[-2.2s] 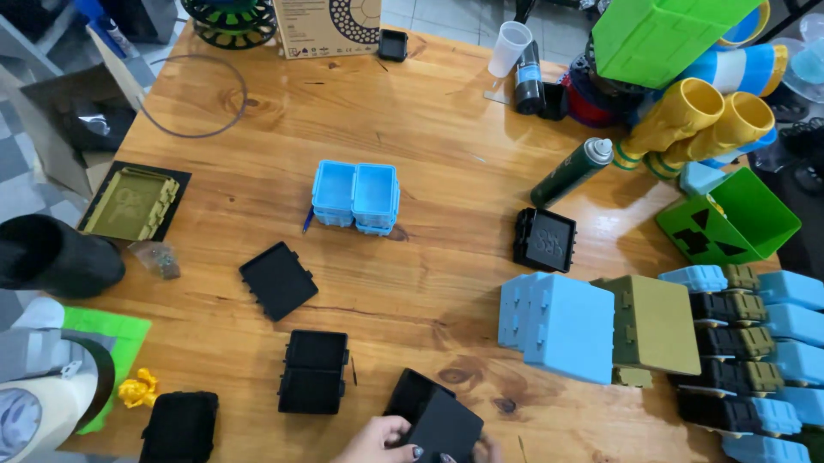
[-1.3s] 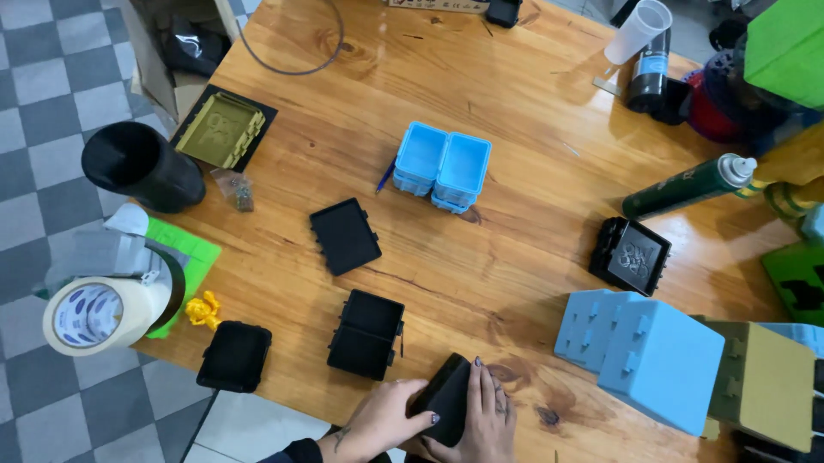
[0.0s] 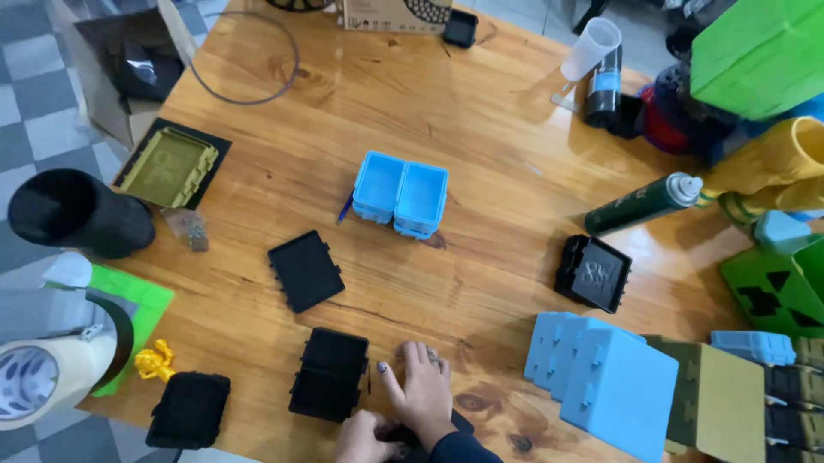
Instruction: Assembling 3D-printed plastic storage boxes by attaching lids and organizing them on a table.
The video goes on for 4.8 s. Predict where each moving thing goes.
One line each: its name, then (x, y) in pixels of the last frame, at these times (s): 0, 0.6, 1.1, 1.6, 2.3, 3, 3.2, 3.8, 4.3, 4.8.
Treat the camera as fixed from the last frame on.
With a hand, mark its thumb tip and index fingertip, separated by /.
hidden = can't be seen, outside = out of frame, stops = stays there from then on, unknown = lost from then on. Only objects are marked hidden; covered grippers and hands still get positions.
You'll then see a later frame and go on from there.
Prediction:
black plastic box with hinged lid: (418, 440) (408, 428) (419, 433) (429, 438) (440, 450) (433, 460) (420, 457) (431, 442) (432, 462) (433, 447)
right hand: (385, 366)/(402, 358) (397, 356)/(410, 350) (396, 369)/(414, 333) (422, 365)/(427, 333) (485, 451)/(499, 420) (496, 428)/(475, 415) (446, 436)/(430, 413) (439, 414)/(430, 418) (515, 402)/(473, 363) outside/(452, 405)

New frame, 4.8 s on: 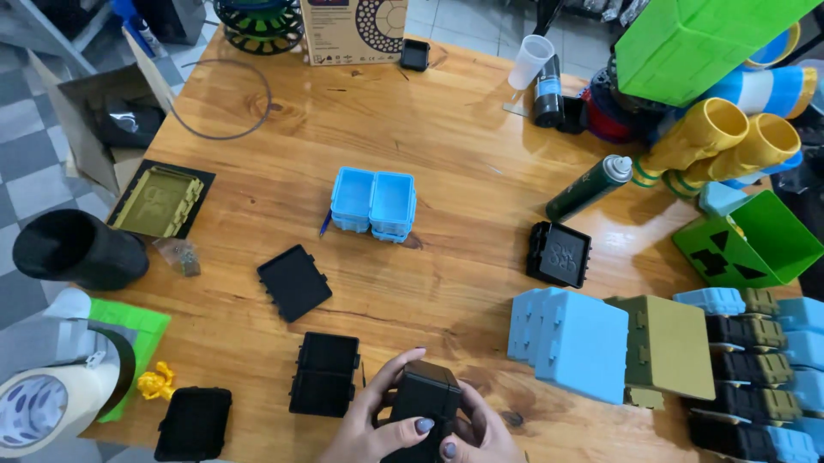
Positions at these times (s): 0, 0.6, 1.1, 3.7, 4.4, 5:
black plastic box with hinged lid: (422, 412) (416, 407) (413, 408) (529, 384) stops
flat black plastic lid: (294, 283) (294, 283) (294, 283) (284, 283) (339, 416) (357, 398)
black plastic box base with divider: (324, 374) (324, 374) (324, 374) (324, 374) (324, 374) (351, 400)
left hand: (422, 428)/(423, 355) (408, 403)/(398, 333) (398, 380)/(407, 332) (294, 309)/(288, 302) (301, 416)/(298, 381) (326, 412)/(320, 388)
right hand: (446, 445)/(441, 382) (448, 413)/(465, 358) (438, 412)/(449, 352) (371, 419)/(385, 421) (370, 421)/(363, 373) (373, 434)/(377, 363)

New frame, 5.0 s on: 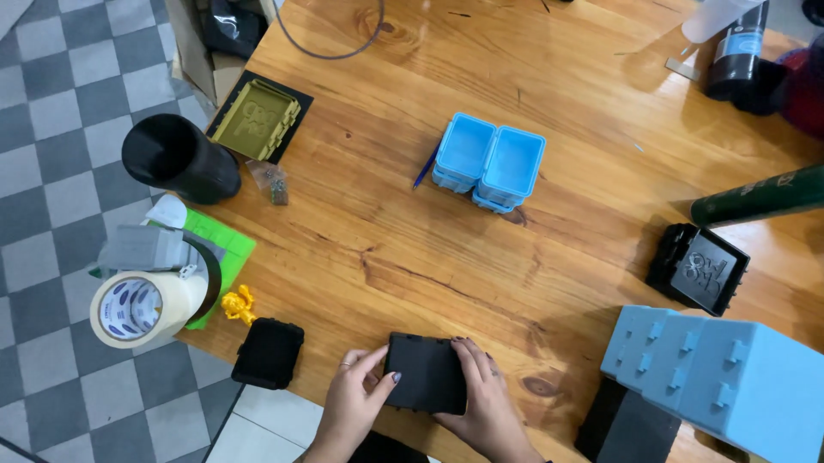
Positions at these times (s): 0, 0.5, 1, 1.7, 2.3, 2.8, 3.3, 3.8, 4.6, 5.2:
flat black plastic lid: (426, 373) (424, 372) (422, 372) (427, 370) (417, 352) (416, 348) (430, 373) (428, 371) (413, 353) (431, 359)
black plastic box base with divider: (425, 379) (424, 374) (423, 370) (426, 369) hidden hidden (427, 369) (426, 369) (428, 364) (430, 361)
left hand: (393, 378)/(389, 351) (403, 366)/(396, 331) (402, 357)/(401, 330) (428, 372)/(403, 322) (429, 379)/(408, 330) (431, 375)/(412, 329) (417, 346)/(418, 334) (415, 344)/(414, 334) (423, 360)/(422, 366) (403, 356)/(396, 353)
right hand: (436, 411)/(453, 343) (434, 413)/(454, 346) (434, 413)/(454, 346) (427, 419)/(452, 343) (413, 313)/(427, 263) (415, 312)/(422, 279) (459, 363)/(459, 350) (454, 359)/(456, 348) (408, 310)/(418, 270) (467, 309)/(472, 288)

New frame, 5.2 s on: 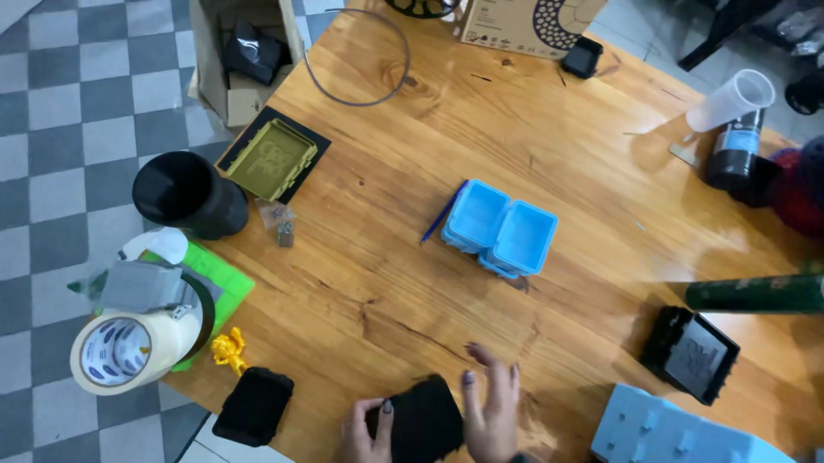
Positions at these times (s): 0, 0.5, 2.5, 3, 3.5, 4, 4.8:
flat black plastic lid: (418, 419) (428, 400) (437, 389) (443, 387) (448, 387) (442, 386) (442, 385)
black plastic box base with divider: (418, 423) (425, 400) (433, 390) (440, 391) (443, 395) (438, 394) (436, 391)
left hand: (390, 414)/(382, 410) (410, 439)/(391, 392) unknown
right hand: (466, 381)/(472, 357) (418, 461)/(475, 397) (600, 317)/(595, 309) (472, 429)/(469, 456) (472, 431)/(476, 452) (467, 434)/(474, 450) (461, 442)/(464, 414)

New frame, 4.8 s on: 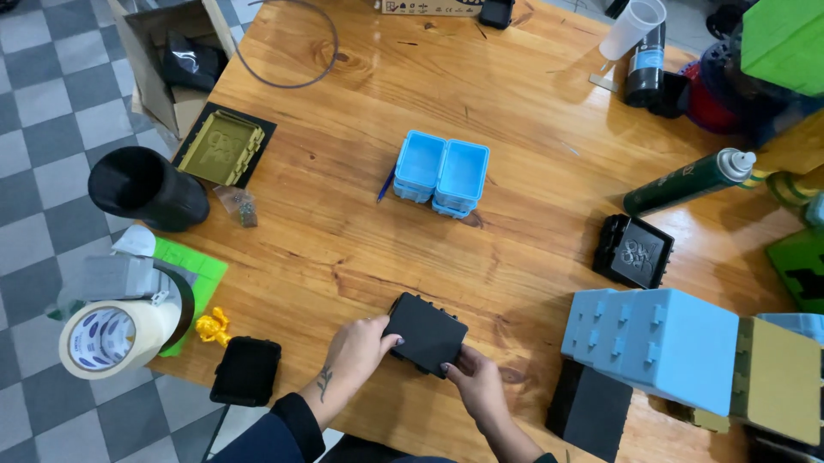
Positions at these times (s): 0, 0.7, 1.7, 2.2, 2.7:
flat black plastic lid: (425, 333) (426, 333) (441, 347) (469, 355) (458, 354)
left hand: (397, 338)/(380, 338) (394, 340)/(389, 326) (387, 338)/(390, 334) (438, 307)/(419, 317) (437, 325)/(439, 316)
right hand: (446, 370)/(446, 348) (401, 304)/(427, 272) (386, 325)/(394, 308) unknown

